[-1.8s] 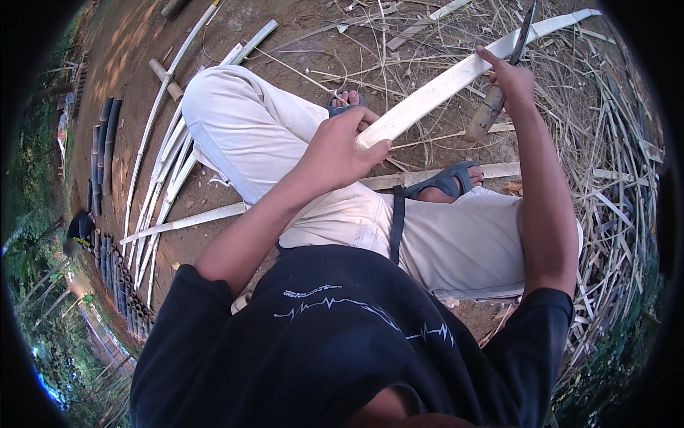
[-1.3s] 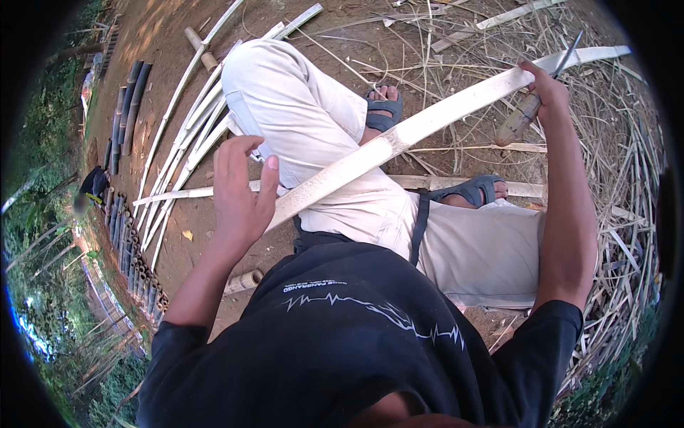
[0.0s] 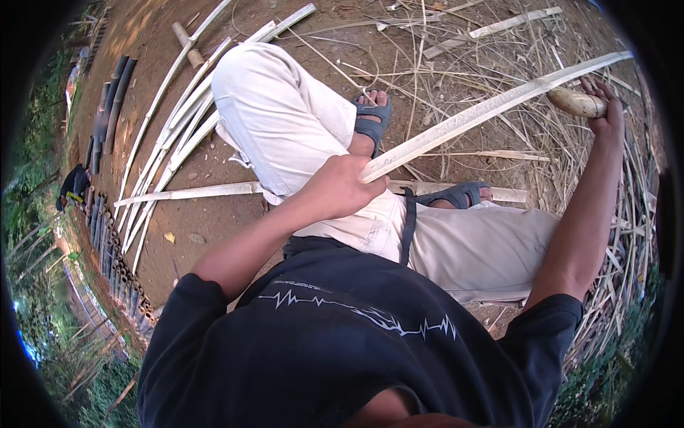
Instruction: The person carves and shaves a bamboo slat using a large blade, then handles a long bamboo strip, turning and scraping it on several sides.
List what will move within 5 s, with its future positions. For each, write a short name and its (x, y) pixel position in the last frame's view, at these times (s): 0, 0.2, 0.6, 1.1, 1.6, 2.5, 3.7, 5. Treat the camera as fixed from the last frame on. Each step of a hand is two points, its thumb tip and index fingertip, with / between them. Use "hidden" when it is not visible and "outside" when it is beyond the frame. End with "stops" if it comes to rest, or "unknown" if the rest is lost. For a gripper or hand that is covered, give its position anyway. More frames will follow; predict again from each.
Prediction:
long bamboo slat, pale inside and dark outside: (486, 109) (508, 83) (497, 90) (499, 101) (502, 106) (506, 94) (510, 84) (500, 91)
machete with perforated blade and wooden handle: (596, 102) (596, 124) (528, 130) (440, 170) (428, 179) (446, 159) (442, 157) (444, 143)
left hand: (377, 181)/(366, 177) (404, 146)/(386, 135) (441, 144)/(439, 132) (427, 148)/(436, 158) (418, 140)/(442, 158) (429, 149)/(435, 156) (424, 149)/(429, 155) (432, 148)/(431, 154)
right hand: (598, 84)/(593, 79) (591, 102)/(584, 96) (519, 156)/(522, 142) (461, 201)/(477, 163) (455, 206)/(470, 170) (489, 179)/(500, 155) (469, 187)/(479, 154) (474, 174)/(481, 146)

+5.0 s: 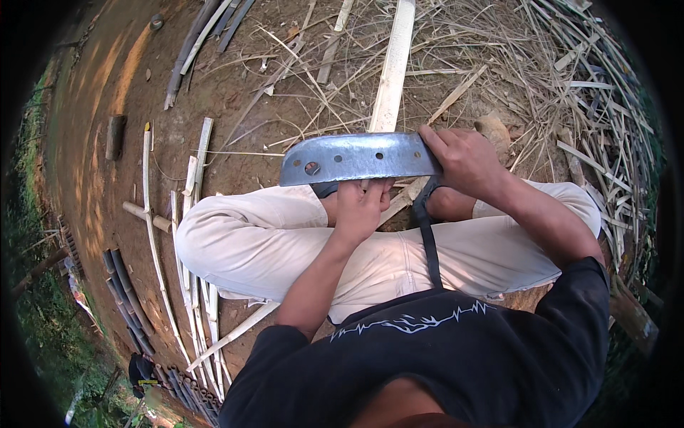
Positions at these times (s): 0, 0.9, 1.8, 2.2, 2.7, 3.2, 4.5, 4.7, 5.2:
long bamboo slat, pale inside and dark outside: (395, 66) (409, 71) (417, 82) (413, 94) (415, 89) (422, 84) (362, 136) (365, 148) (368, 116)
machete with perforated blade and wooden handle: (393, 155) (420, 100) (455, 57) (436, 73) (436, 69) (450, 56) (405, 92) (399, 110) (382, 154)
left hand: (386, 172)/(390, 177) (399, 187)/(401, 180) (408, 208)/(410, 200) (404, 214)/(405, 208) (407, 218)/(408, 211) (411, 226)/(415, 215) (314, 351)/(305, 347) (338, 248)/(323, 249) (366, 202)/(366, 209)
right hand: (439, 157)/(424, 130) (461, 115)/(451, 89) (484, 80)/(482, 72) (469, 75)/(471, 72) (469, 76)/(468, 69) (479, 73)/(479, 68) (440, 109)/(432, 85) (432, 128)/(425, 107) (424, 156)/(412, 136)

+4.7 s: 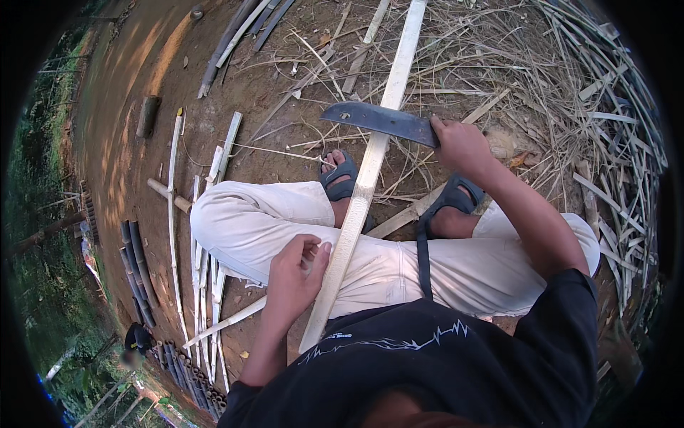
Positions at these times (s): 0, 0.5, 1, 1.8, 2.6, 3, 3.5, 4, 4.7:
long bamboo slat, pale inside and dark outside: (373, 160) (379, 131) (389, 125) (383, 146) (379, 150) (386, 145) (375, 134) (379, 118) (374, 112)
machete with perforated blade and wooden handle: (408, 127) (387, 168) (397, 160) (424, 110) (421, 107) (432, 82) (405, 95) (419, 71) (422, 77)
left hand: (331, 251)/(319, 250) (366, 212)/(366, 218) (364, 236)/(363, 245) (345, 288)/(346, 296) (327, 327)/(330, 328) (331, 334)/(333, 331) (326, 332)/(328, 329) (303, 286)/(282, 285) (349, 199)/(352, 224)
right hand: (439, 147)/(434, 126) (427, 174)/(417, 153) (432, 148)/(429, 135) (452, 120)/(450, 111) (450, 116)/(450, 110) (451, 100)/(452, 97) (436, 100)/(433, 93) (448, 75)/(446, 70) (456, 85)/(454, 79)

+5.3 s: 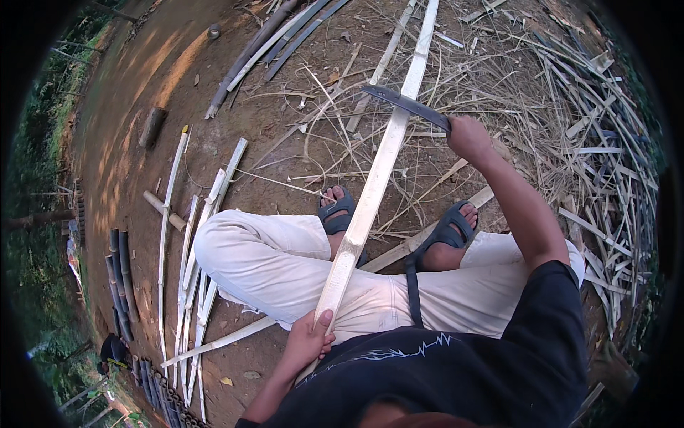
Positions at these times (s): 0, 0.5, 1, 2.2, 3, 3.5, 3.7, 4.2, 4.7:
long bamboo slat, pale inside and dark outside: (383, 166) (382, 156) (346, 281) (329, 326) (408, 94) (368, 238) (372, 233) (389, 207) (399, 149)
machete with perforated blade and wooden handle: (430, 116) (421, 104) (436, 93) (422, 130) (486, 159) (438, 174) (423, 180) (457, 127) (394, 190)
left hand: (331, 308)/(336, 321) (321, 332)/(325, 346) (334, 309)/(336, 311) (343, 300)/(324, 283) (402, 111)/(372, 92) (275, 353)/(260, 353) (297, 364)/(283, 358) (327, 323)/(316, 343) (368, 226)/(382, 222)
right hand: (449, 138)/(447, 128) (450, 113)/(449, 113) (457, 97)/(453, 86) (407, 112)/(407, 114) (470, 150)/(468, 147) (419, 149)/(423, 161) (402, 160)/(408, 165) (443, 106)/(435, 107) (428, 206)/(418, 177)

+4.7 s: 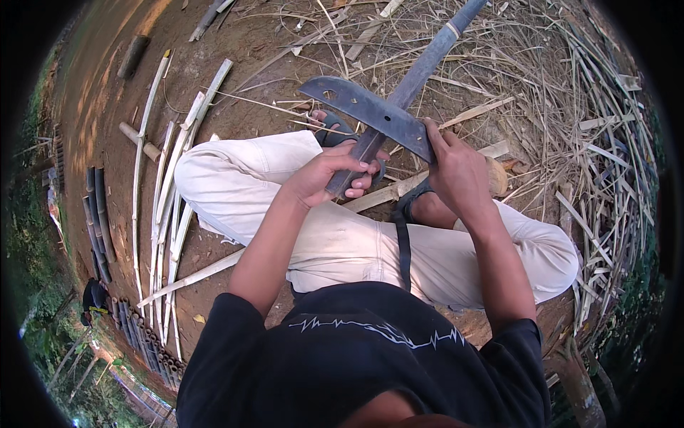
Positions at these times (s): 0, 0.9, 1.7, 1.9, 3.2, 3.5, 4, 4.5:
long bamboo slat, pale inside and dark outside: (411, 83) (410, 137) (403, 154) (407, 147) (410, 110) (410, 100) (416, 89) (406, 81)
machete with perforated blade and wooden handle: (401, 126) (355, 226) (350, 241) (368, 198) (395, 194) (410, 155) (473, 64) (459, 57)
left hand: (366, 161)/(381, 159) (356, 232)/(354, 216) (365, 242)/(363, 218) (362, 237)/(361, 217) (351, 221)/(354, 210) (342, 218)/(347, 210) (328, 225)/(333, 219) (316, 225)/(320, 218)
right hand: (436, 153)/(431, 118) (402, 251)/(366, 214) (410, 255)/(370, 218) (424, 242)/(392, 201) (452, 188)/(424, 152) (467, 163)/(441, 124) (497, 101)/(479, 67) (492, 87)/(478, 58)

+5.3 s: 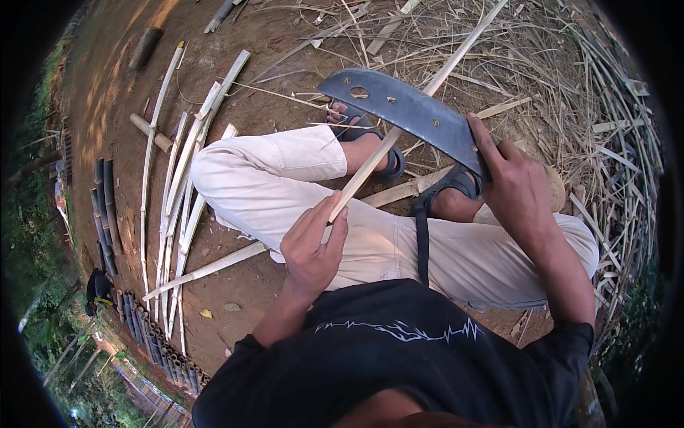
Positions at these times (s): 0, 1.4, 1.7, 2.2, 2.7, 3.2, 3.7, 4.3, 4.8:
long bamboo slat, pale inside and dark outside: (433, 86) (427, 112) (437, 101) (428, 101) (431, 102) (442, 94) (435, 84) (417, 118) (430, 117)
machete with perforated blade and wooden handle: (436, 123) (398, 202) (394, 213) (372, 240) (407, 201) (498, 72) (495, 76) (368, 228) (380, 213)
left hand: (342, 220)/(335, 196) (341, 231)/(330, 225) (343, 234)/(332, 225) (341, 235)/(325, 223) (355, 231)/(345, 236) (349, 235)/(341, 240) (337, 217)/(337, 228) (338, 208)/(344, 205) (352, 205)/(366, 213)
right hand: (472, 190)/(458, 132) (463, 221)/(448, 179) (462, 208)/(441, 172) (436, 247)/(410, 206) (468, 201)/(450, 157) (522, 115)/(514, 81) (511, 116)/(505, 83) (406, 239)/(398, 200) (422, 237)/(420, 193)

